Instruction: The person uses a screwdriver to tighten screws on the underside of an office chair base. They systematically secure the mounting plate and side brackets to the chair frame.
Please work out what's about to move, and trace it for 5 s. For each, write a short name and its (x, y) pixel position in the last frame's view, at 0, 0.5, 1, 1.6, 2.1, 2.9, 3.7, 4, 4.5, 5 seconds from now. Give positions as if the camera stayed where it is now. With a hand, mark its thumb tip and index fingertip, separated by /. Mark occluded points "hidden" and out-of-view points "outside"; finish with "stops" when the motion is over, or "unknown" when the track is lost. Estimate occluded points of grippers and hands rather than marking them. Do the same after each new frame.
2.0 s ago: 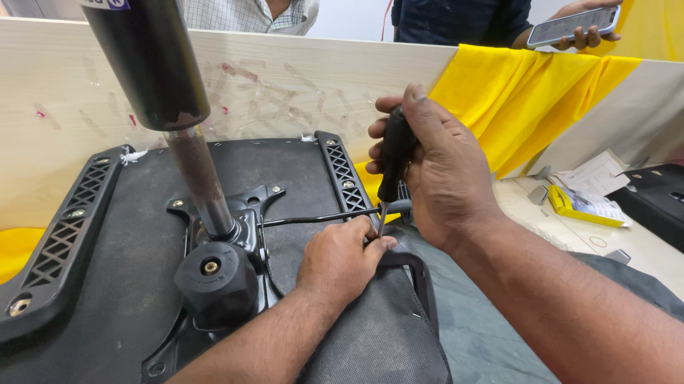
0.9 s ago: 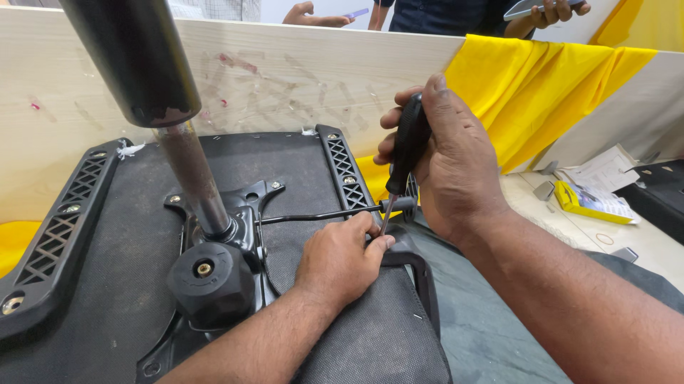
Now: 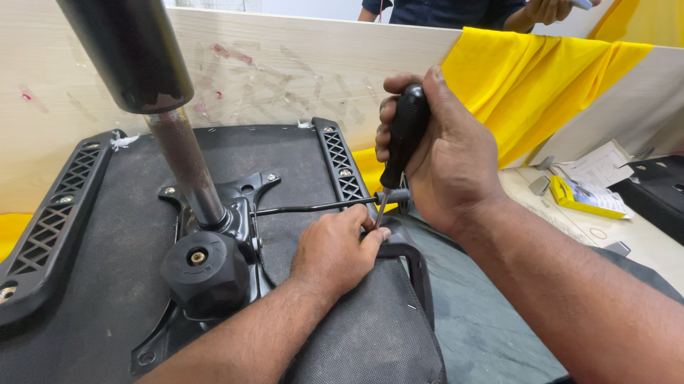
black-handled screwdriver: (400, 153) (384, 157) (388, 156) (395, 156) stops
right hand: (444, 67)/(394, 88) (417, 80)/(387, 94) (419, 79)/(396, 90) (425, 71)/(396, 94) (444, 69)/(394, 90) (450, 68)/(398, 91) (451, 63)/(392, 83) (433, 69)/(405, 94) (449, 67)/(408, 92) (445, 67)/(400, 91)

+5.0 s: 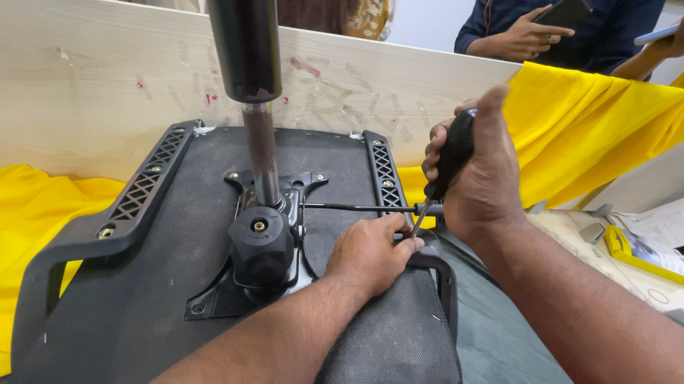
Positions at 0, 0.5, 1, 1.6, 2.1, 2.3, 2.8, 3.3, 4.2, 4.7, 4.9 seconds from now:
right hand: (504, 94)/(458, 112) (502, 95)/(458, 114) (507, 97)/(460, 115) (513, 97)/(461, 114) (506, 102)/(461, 116) (486, 103)/(450, 112) (491, 104)/(447, 116) (495, 101)/(450, 110) (498, 102)/(453, 110) (496, 103)/(463, 110) (484, 97)/(451, 105)

